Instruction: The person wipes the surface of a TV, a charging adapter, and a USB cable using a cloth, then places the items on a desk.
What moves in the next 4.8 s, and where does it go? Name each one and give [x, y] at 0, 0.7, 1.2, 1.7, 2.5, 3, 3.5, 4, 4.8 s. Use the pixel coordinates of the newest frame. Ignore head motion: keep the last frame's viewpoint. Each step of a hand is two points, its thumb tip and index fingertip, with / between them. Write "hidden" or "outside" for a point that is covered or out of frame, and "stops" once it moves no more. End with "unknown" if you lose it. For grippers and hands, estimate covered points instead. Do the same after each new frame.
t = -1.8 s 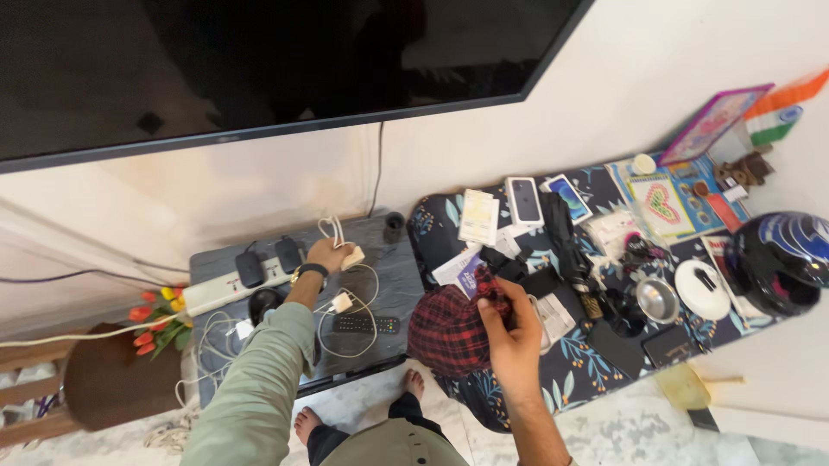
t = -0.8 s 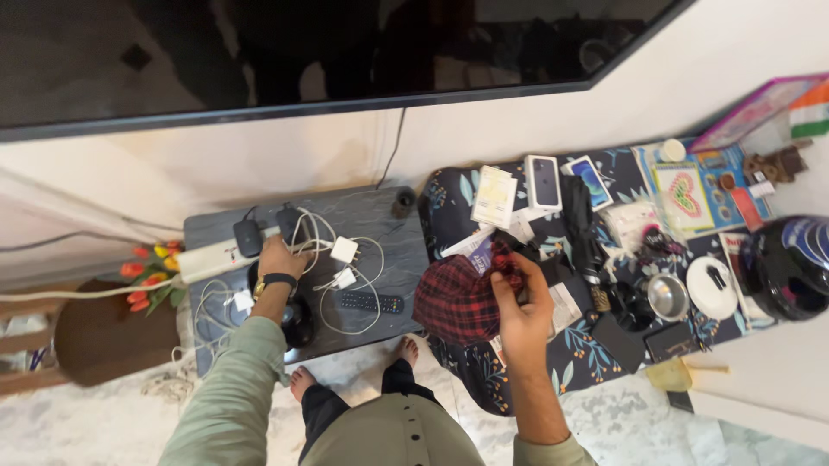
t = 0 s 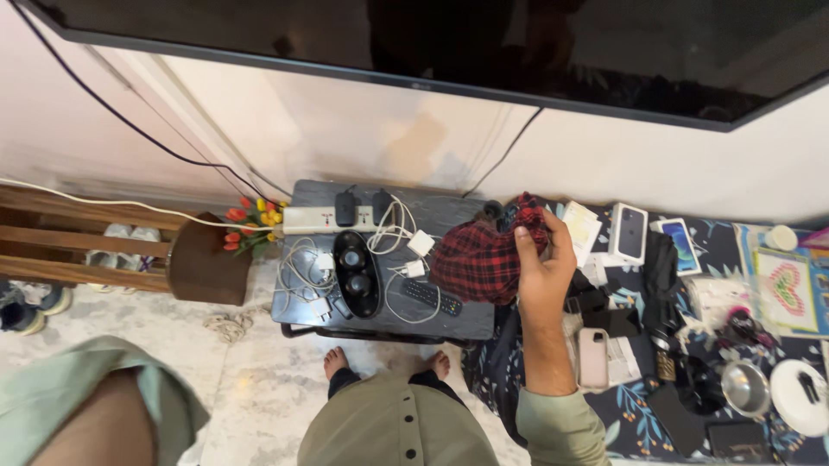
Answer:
red plaid cloth: [482, 258] [469, 259] [450, 265] [433, 272] [496, 334] [559, 356] [602, 234] [619, 166] [664, 99]
left hand: [306, 366]/[298, 354] [390, 215]/[389, 218] [419, 210]/[429, 214] [421, 210]/[429, 203] [501, 246]/[504, 234] [548, 256]/[548, 241] [513, 205]/[523, 184] [488, 161]/[496, 142] [494, 137]/[492, 114]
right hand: [519, 231]/[533, 212] [502, 226]/[515, 205] [484, 224]/[495, 205] [474, 231]/[481, 214] [527, 314]/[528, 295] [620, 331]/[610, 311] [659, 209]/[673, 190] [778, 115]/[808, 94] outside

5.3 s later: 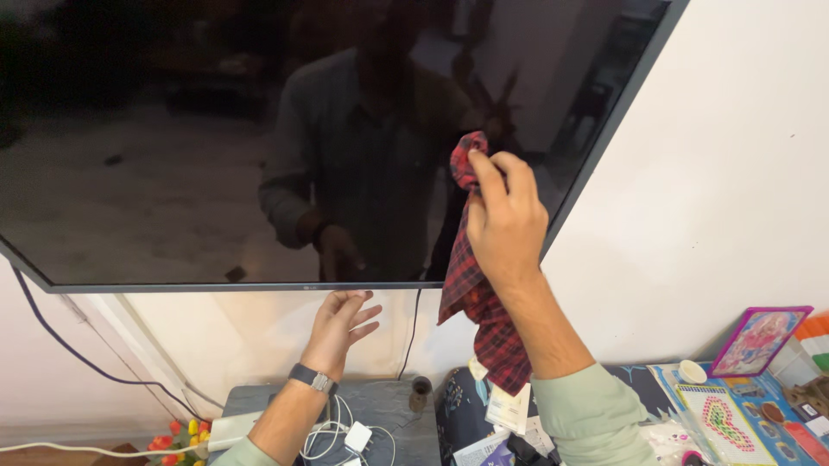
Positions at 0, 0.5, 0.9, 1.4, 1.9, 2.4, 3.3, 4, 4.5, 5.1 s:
red plaid cloth: [474, 272] [488, 248] [483, 256] [489, 266] [493, 294] [483, 334] [546, 256] [551, 205] [514, 256] [472, 338]
right hand: [484, 191]/[476, 154] [514, 139]/[516, 99] [517, 165]/[521, 122] [505, 181]/[504, 145] [513, 219]/[521, 187] [507, 275]/[522, 251] [591, 147]/[604, 118] [614, 22]/outside [543, 163]/[549, 117] [506, 289]/[523, 266]

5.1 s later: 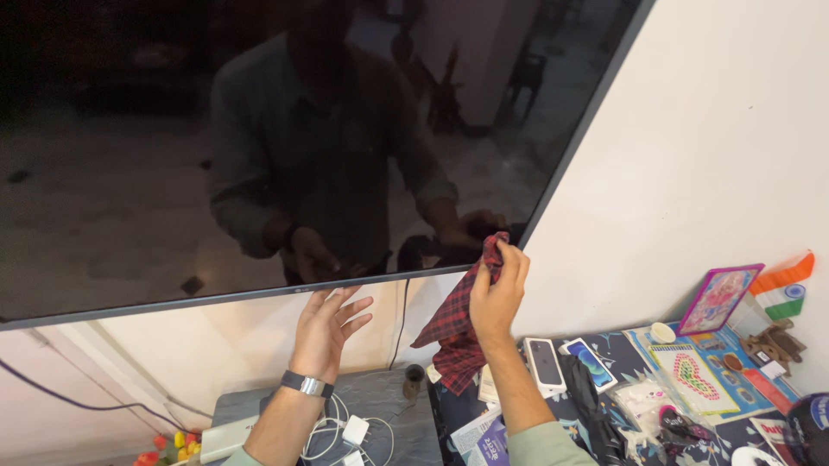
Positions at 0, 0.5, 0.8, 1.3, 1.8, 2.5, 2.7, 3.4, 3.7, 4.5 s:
red plaid cloth: [457, 317] [415, 320] [406, 273] [417, 282] [393, 321] [255, 339] [236, 361] [118, 355] [52, 322] outside
left hand: [340, 292]/[345, 281] [355, 327]/[341, 293] [316, 242]/[298, 199] [310, 243]/[286, 193] [286, 263]/[253, 213] [93, 300]/[34, 243] [84, 297]/[22, 239] [62, 286]/outside [47, 281]/outside outside
right hand: [485, 266]/[500, 243] [438, 270]/[444, 241] [433, 203]/[440, 169] [452, 208]/[456, 175] [423, 259]/[424, 231] [296, 259]/[294, 225] [266, 284]/[254, 252] [144, 266]/[90, 234] [42, 194]/outside outside

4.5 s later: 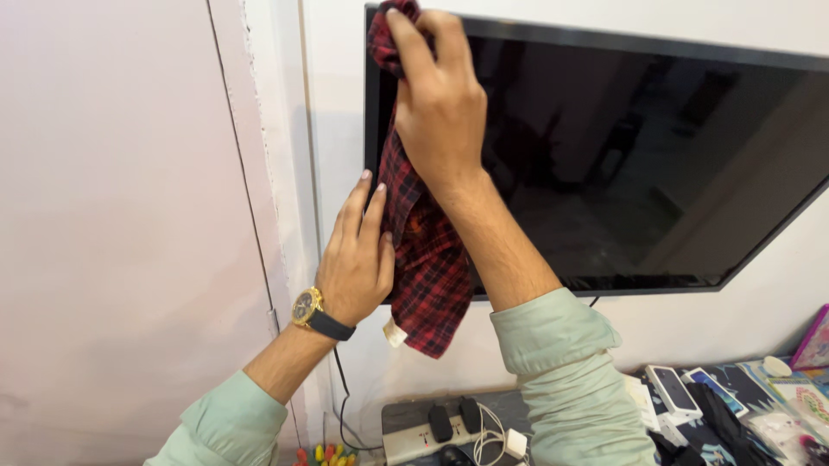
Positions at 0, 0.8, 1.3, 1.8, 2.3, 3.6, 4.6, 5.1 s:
red plaid cloth: [421, 220] [458, 234] [506, 243] [515, 213] [614, 202] [725, 239] [561, 359] [474, 369]
left hand: [383, 237]/[378, 185] [396, 218]/[380, 163] [403, 161]/[393, 100] [418, 128]/[405, 46] [435, 122]/[419, 34] [512, 156]/[496, 88] [491, 239]/[477, 188] [465, 236]/[445, 182]
right hand: [410, 57]/[400, 12] [471, 100]/[460, 53] [514, 136]/[505, 90] [525, 40]/[524, 44] [669, 68]/[668, 27] [806, 156]/[825, 124] [584, 322]/[598, 300] [487, 323]/[492, 296]

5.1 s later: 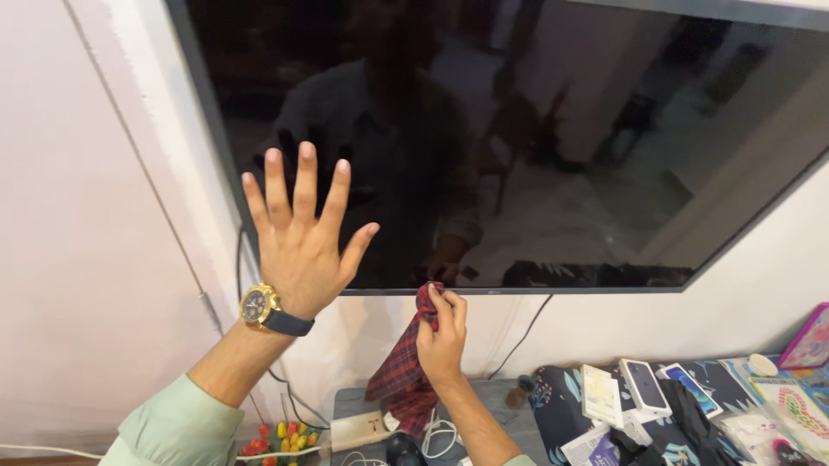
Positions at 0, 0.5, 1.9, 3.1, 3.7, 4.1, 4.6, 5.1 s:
red plaid cloth: [405, 365] [331, 382] [322, 375] [394, 329] [423, 370] [446, 372] [515, 445] [540, 455]
left hand: [375, 225]/[343, 162] [355, 236]/[326, 171] [291, 213]/[244, 146] [302, 240]/[233, 182] [300, 284]/[232, 233] [342, 350]/[294, 295] [380, 398]/[350, 345] [388, 440]/[380, 399]
right hand: [427, 316]/[431, 288] [346, 324]/[346, 294] [341, 315]/[337, 288] [419, 261]/[414, 230] [469, 319]/[473, 289] [467, 332]/[468, 301] [562, 408]/[573, 392] [586, 438]/[596, 422]

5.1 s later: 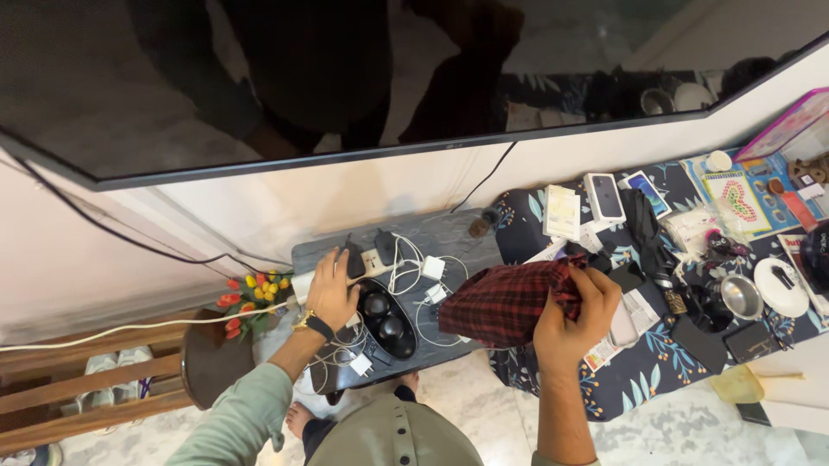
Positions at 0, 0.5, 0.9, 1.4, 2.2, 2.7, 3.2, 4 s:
red plaid cloth: [505, 303] [481, 302] [410, 295] [403, 302] [410, 296] [404, 296] [407, 296] [414, 281]
right hand: [556, 284]/[571, 269] [523, 290]/[528, 262] [400, 240]/[395, 221] [383, 257]/[376, 236] [366, 260]/[357, 246] [393, 241]/[387, 229] [367, 258]/[355, 245] [359, 259]/[346, 244]

